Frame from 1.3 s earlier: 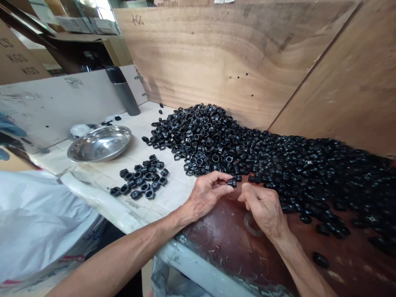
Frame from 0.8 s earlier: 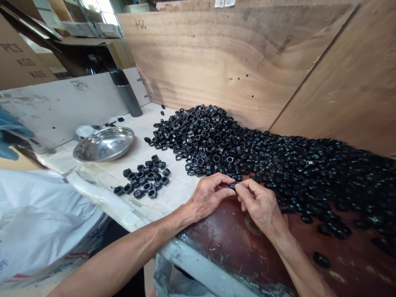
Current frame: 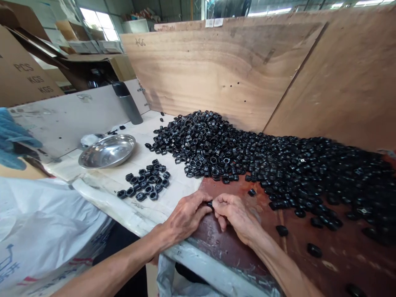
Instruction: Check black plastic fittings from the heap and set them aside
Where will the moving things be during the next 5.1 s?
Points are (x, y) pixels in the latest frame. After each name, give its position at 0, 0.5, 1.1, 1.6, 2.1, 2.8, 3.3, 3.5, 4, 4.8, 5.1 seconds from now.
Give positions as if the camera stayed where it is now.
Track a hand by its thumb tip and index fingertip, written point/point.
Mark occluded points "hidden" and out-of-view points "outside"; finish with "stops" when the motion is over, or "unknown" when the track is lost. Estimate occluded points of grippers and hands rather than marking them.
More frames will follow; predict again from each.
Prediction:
black plastic fitting: hidden hidden (227, 189) (231, 182) (229, 182) (232, 184) (231, 182) (231, 183) (230, 181) (227, 191) (191, 205)
left hand: (209, 206)/(215, 202) (223, 190)/(223, 189) (224, 193)/(229, 186) (231, 190)/(231, 180) (231, 188)/(233, 180) (233, 190)/(233, 181) (232, 188)/(232, 179) (232, 187)/(232, 179) (232, 186)/(232, 178) (224, 196)/(230, 192) (190, 211)/(193, 205)
right hand: (213, 200)/(217, 213) (250, 197)/(246, 196) (234, 187)/(236, 193) (234, 186)/(233, 180) (233, 183)/(239, 199) (233, 187)/(235, 186) (236, 181)/(240, 198) (235, 183)/(237, 192) (234, 183)/(237, 194) (226, 190)/(232, 200) (204, 220)/(205, 208)

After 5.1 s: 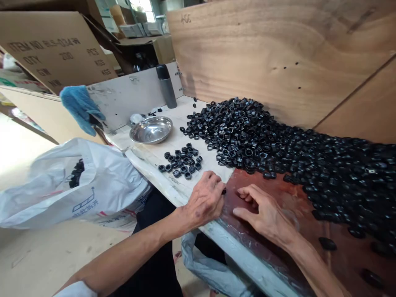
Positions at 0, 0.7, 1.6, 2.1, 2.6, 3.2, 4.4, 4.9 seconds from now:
large handful of black plastic fittings: (182, 163) (190, 170) (198, 168) (193, 239) hidden hidden hidden hidden
small handful of black plastic fittings: hidden (200, 153) (200, 153) (200, 153) (200, 153) (204, 158) (195, 283) hidden
left hand: (222, 196)/(226, 192) (192, 182)/(195, 157) (194, 170)/(195, 166) (192, 247)/(188, 243) (207, 233)/(207, 238) (205, 158)/(199, 140) (194, 238)/(200, 242) (216, 259)/(220, 263)
right hand: (235, 208)/(237, 197) (187, 187)/(195, 156) (197, 170)/(197, 166) (201, 248)/(194, 229) (200, 261)/(190, 254) (197, 181)/(209, 162) (193, 282)/(195, 247) (208, 260)/(207, 248)

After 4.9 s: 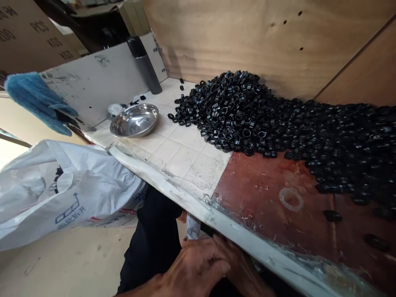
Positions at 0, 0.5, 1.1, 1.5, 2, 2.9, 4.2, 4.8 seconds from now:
black plastic fitting: hidden (204, 137) (181, 153) stops
left hand: (221, 246)/(226, 249) (201, 143)/(203, 145) (227, 165)/(211, 132) (243, 168)/(229, 134) (256, 173)/(241, 141) (257, 175)/(259, 176) (266, 175)/(260, 164) (264, 177)/(268, 166)

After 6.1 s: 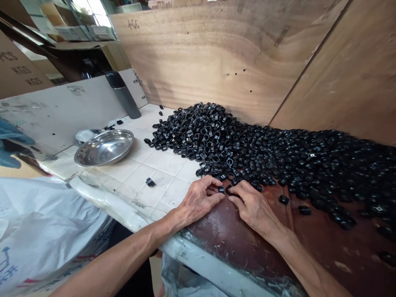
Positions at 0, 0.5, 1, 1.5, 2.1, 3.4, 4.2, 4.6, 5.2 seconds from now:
black plastic fitting: (222, 190) (226, 193) (228, 189) (227, 189) (228, 191) (188, 197) (178, 181) stops
black plastic fitting: hidden hidden hidden hidden hidden (227, 190) (230, 195) (231, 190) (235, 189)
left hand: (223, 196)/(222, 187) (227, 200)/(227, 192) (230, 196)/(226, 186) (228, 197)/(228, 188) (230, 197)/(230, 188) (191, 199)/(197, 197) (229, 198)/(232, 196) (232, 196)/(235, 185) (238, 195)/(237, 185)
right hand: (233, 195)/(228, 193) (235, 191)/(232, 185) (238, 191)/(235, 186) (232, 192)/(230, 185) (237, 191)/(231, 193) (246, 192)/(250, 196) (258, 187)/(255, 184) (240, 191)/(235, 188) (239, 190)/(237, 184)

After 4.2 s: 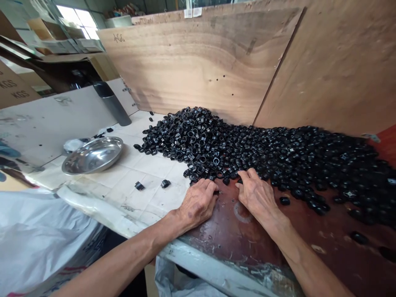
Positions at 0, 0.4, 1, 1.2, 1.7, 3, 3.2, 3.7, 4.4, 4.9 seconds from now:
black plastic fitting: (216, 192) (215, 187) (218, 185) (218, 184) (217, 184) (216, 185) (210, 200) (176, 181) stops
black plastic fitting: hidden hidden hidden hidden hidden hidden hidden hidden (217, 188) (211, 180)
left hand: (215, 195)/(217, 193) (217, 192)/(219, 182) (221, 190)/(220, 182) (220, 190)/(220, 181) (220, 191)/(221, 182) (218, 191)/(220, 185) (206, 201)/(210, 200) (208, 187)/(207, 183) (217, 193)/(220, 187) (217, 185)/(211, 177)
right hand: (243, 183)/(241, 180) (223, 186)/(219, 184) (222, 186)/(221, 180) (222, 185)/(222, 180) (222, 183)/(220, 188) (220, 186)/(219, 189) (222, 190)/(227, 202) (244, 187)/(239, 185) (225, 187)/(224, 183) (226, 186)/(225, 182)

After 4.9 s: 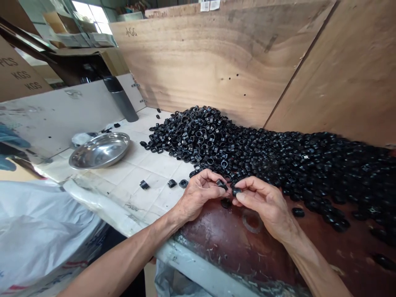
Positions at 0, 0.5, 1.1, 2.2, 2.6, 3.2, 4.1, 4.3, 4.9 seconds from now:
black plastic fitting: (222, 185) (229, 186) (227, 182) (230, 188) stops
left hand: (228, 191)/(222, 181) (231, 193)/(225, 195) (228, 189)/(227, 179) (233, 196)/(232, 185) stops
right hand: (238, 194)/(236, 189) (235, 190)/(234, 184) (237, 191)/(237, 186) (235, 188)/(233, 190) (235, 189)/(239, 203) (234, 193)/(229, 190) (235, 192)/(232, 195) (239, 187)/(238, 203) (236, 189)/(238, 205)

